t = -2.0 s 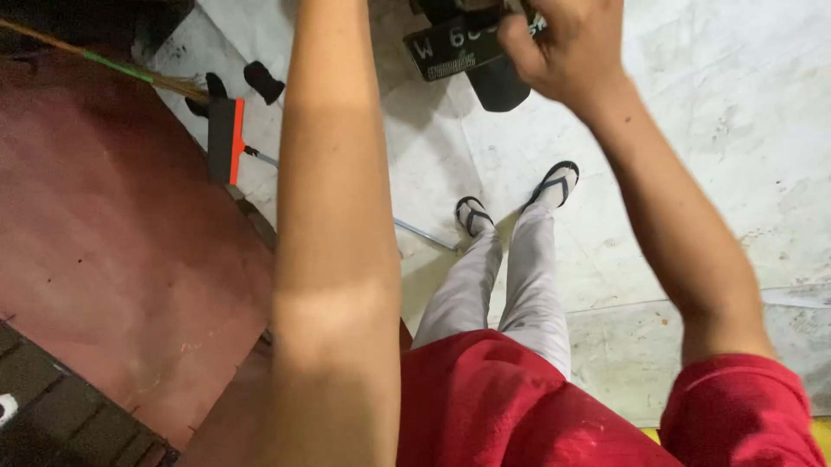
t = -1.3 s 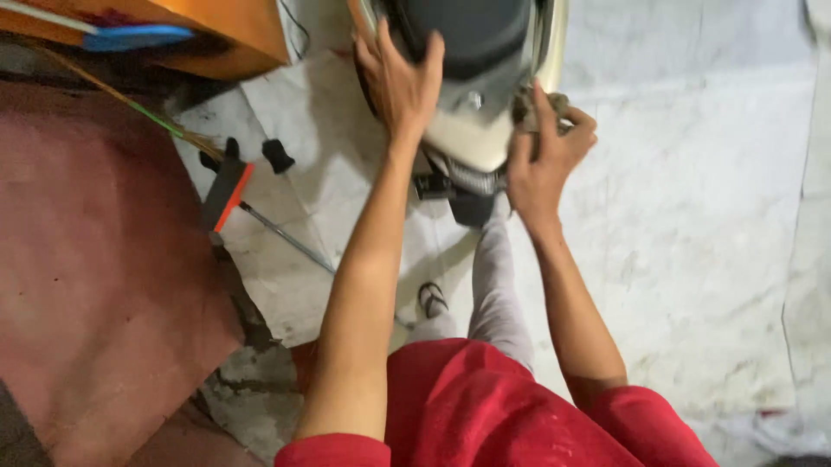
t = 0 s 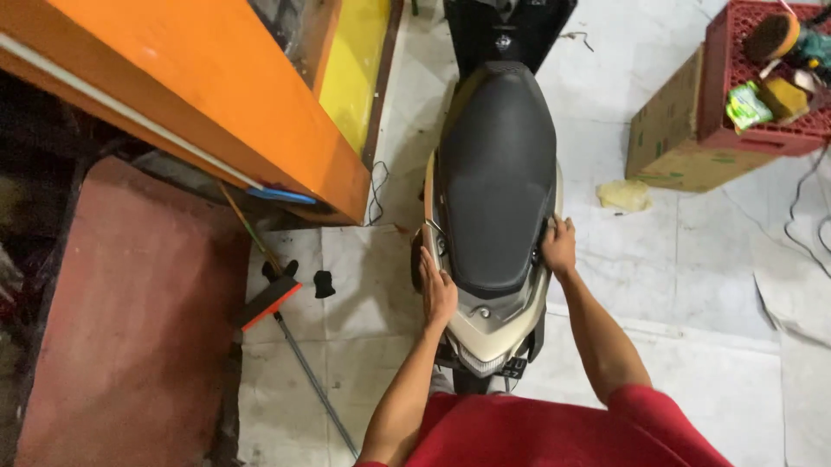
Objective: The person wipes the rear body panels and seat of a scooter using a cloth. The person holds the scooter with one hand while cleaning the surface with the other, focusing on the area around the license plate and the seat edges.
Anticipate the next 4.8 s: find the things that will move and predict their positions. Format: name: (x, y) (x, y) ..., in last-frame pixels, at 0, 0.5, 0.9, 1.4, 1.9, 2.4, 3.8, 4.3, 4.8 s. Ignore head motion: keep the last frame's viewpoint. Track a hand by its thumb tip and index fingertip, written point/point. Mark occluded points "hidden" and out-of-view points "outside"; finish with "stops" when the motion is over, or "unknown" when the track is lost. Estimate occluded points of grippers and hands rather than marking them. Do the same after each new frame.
small grey-green cloth: (554, 227) (522, 296) (480, 309) (448, 298) (472, 323) (469, 342) (517, 291) stops
left hand: (440, 265)/(417, 241) (453, 254)/(424, 235) (394, 334)/(379, 313) (378, 372)/(365, 366) (447, 326)/(448, 300) (468, 357)/(481, 314) (456, 297)/(457, 273) (435, 234)/(421, 216) (441, 267)/(428, 245)
right hand: (548, 225)/(552, 208) (515, 298)/(525, 275) (473, 318)/(480, 292) (441, 317)/(448, 286) (458, 349)/(451, 324) (482, 364)/(472, 352) (505, 295)/(526, 273) (510, 295)/(519, 273) (505, 292)/(510, 275)

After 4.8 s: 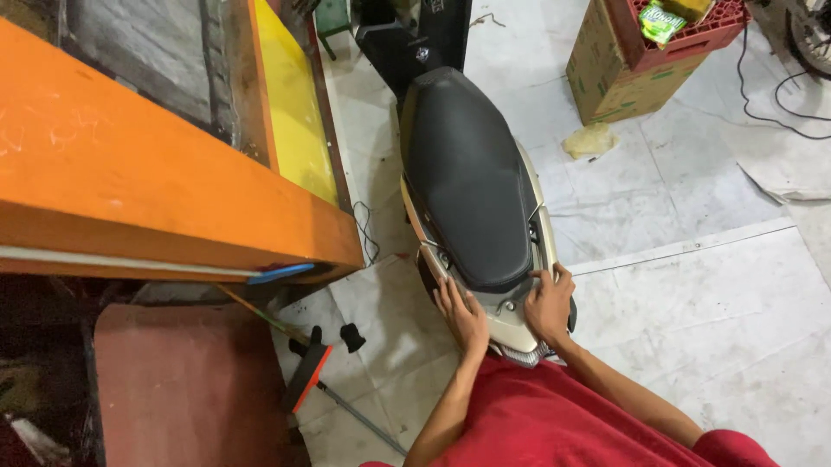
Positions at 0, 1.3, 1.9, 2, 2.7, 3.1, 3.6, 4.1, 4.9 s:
left hand: (467, 289)/(446, 273) (438, 245)/(422, 233) (470, 297)/(446, 284) (479, 312)/(453, 296) (485, 312)/(476, 290) (544, 341)/(547, 319) (554, 301)/(551, 271) (558, 320)/(541, 273) (535, 348)/(527, 306)
right hand: (537, 288)/(533, 271) (537, 287)/(533, 273) (535, 290)/(533, 274) (535, 291)/(534, 276) (530, 294)/(536, 278) (570, 301)/(566, 291) (560, 307)/(564, 292) (536, 306)/(545, 282) (519, 295)/(527, 274)

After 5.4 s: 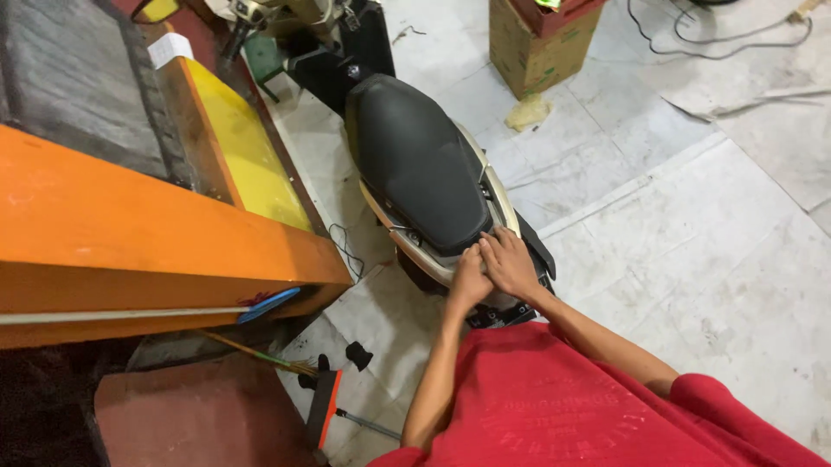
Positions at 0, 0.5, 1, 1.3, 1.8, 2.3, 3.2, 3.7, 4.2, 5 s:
small grey-green cloth: hidden (488, 266) (490, 261) (500, 256) (500, 183) (508, 217) (499, 195) (505, 203) (496, 187) hidden
left hand: (493, 263)/(488, 252) (459, 236)/(433, 224) (462, 236)/(430, 224) (463, 236)/(431, 225) (464, 237)/(432, 225) (463, 235)/(431, 224) (459, 227)/(427, 217) (456, 227)/(427, 216) (456, 227)/(429, 217) (447, 341)/(431, 355)
right hand: (485, 246)/(486, 234) (488, 282)/(482, 253) (502, 279)/(485, 258) (511, 271)/(490, 251) (497, 190)/(494, 172) (507, 226)/(504, 204) (495, 207)/(493, 187) (501, 211)/(498, 193) (492, 194)/(488, 173) (449, 262)/(425, 240)

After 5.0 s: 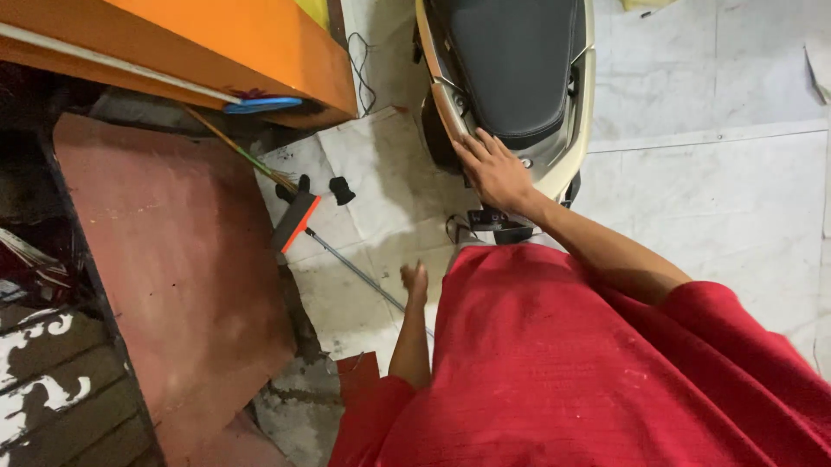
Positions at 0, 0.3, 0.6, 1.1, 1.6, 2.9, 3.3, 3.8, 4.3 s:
small grey-green cloth: hidden hidden hidden hidden (507, 181) (497, 206) (512, 208) (532, 195) (493, 180)
left hand: (423, 248)/(401, 252) (413, 260)/(404, 265) (425, 248)/(424, 248) (420, 293)/(427, 295) (469, 213)/(465, 201) (519, 230)/(519, 198) (526, 227)/(530, 198) (532, 239)/(530, 220) (528, 232)/(532, 202)
right hand: (469, 182)/(456, 145) (472, 188)/(458, 155) (472, 183)/(453, 154) (424, 91)/(415, 66) (504, 206)/(493, 178) (499, 223)/(494, 193) (509, 223)/(504, 191) (525, 205)/(525, 188) (487, 199)/(492, 173)

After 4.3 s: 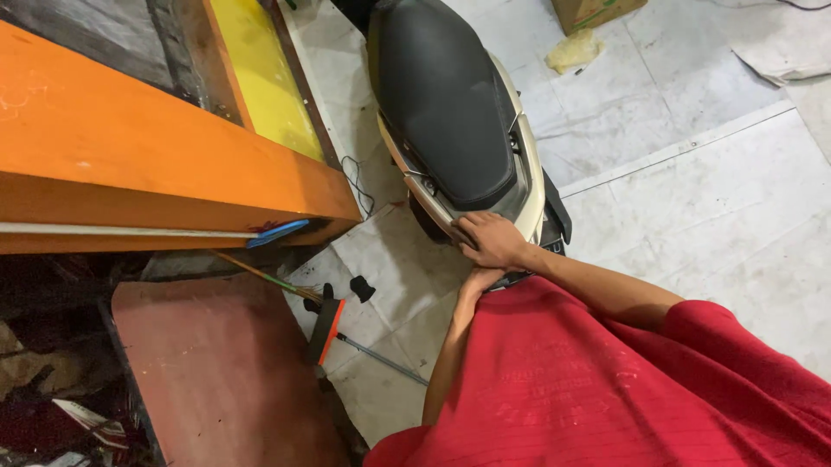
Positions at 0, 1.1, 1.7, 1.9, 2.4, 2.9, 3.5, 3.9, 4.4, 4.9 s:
small grey-green cloth: (464, 232) (489, 252) (483, 229) (484, 233) (488, 239) (487, 245) (496, 263) (504, 237) (505, 251) (524, 213)
left hand: (521, 266)/(514, 239) (514, 269)/(508, 242) (518, 272)/(517, 260) (519, 272)/(512, 256) (517, 277)/(511, 253) (517, 276)/(508, 248) (514, 265)/(510, 242) (524, 275)/(503, 246) (522, 268)/(508, 243) (529, 284)/(512, 266)
right hand: (464, 249)/(461, 227) (484, 267)/(480, 244) (477, 240)/(482, 227) (480, 244)/(484, 229) (483, 245)/(487, 235) (481, 253)/(486, 238) (494, 273)/(482, 250) (499, 247)/(490, 227) (503, 265)/(489, 241) (522, 222)/(512, 201)

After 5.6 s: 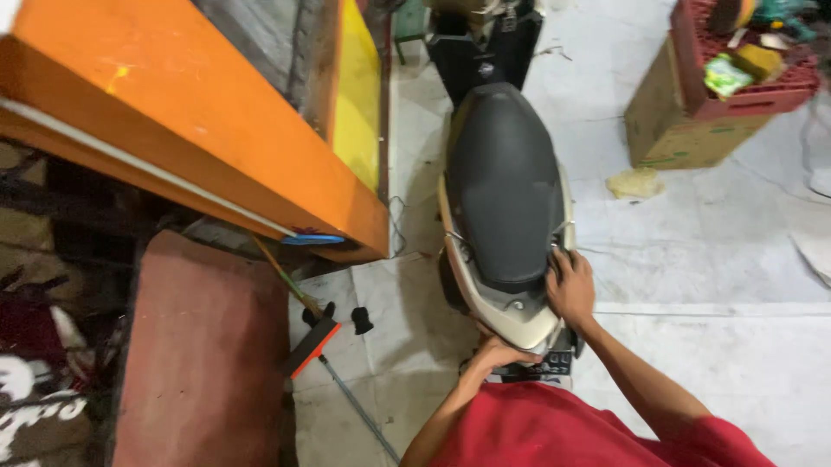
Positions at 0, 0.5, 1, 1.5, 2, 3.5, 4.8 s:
small grey-green cloth: (557, 263) (485, 307) (478, 302) (471, 298) (534, 318) hidden (530, 311)
left hand: (541, 359)/(528, 334) (530, 346)/(520, 312) (540, 356)/(520, 322) (531, 355)/(521, 319) (533, 363)/(524, 337) (523, 351)/(520, 324) (526, 350)/(523, 330)
right hand: (550, 271)/(556, 250) (484, 325)/(478, 301) (449, 270)/(441, 254) (475, 316)/(463, 296) (532, 331)/(523, 310) (465, 311)/(462, 290) (521, 324)/(516, 306)

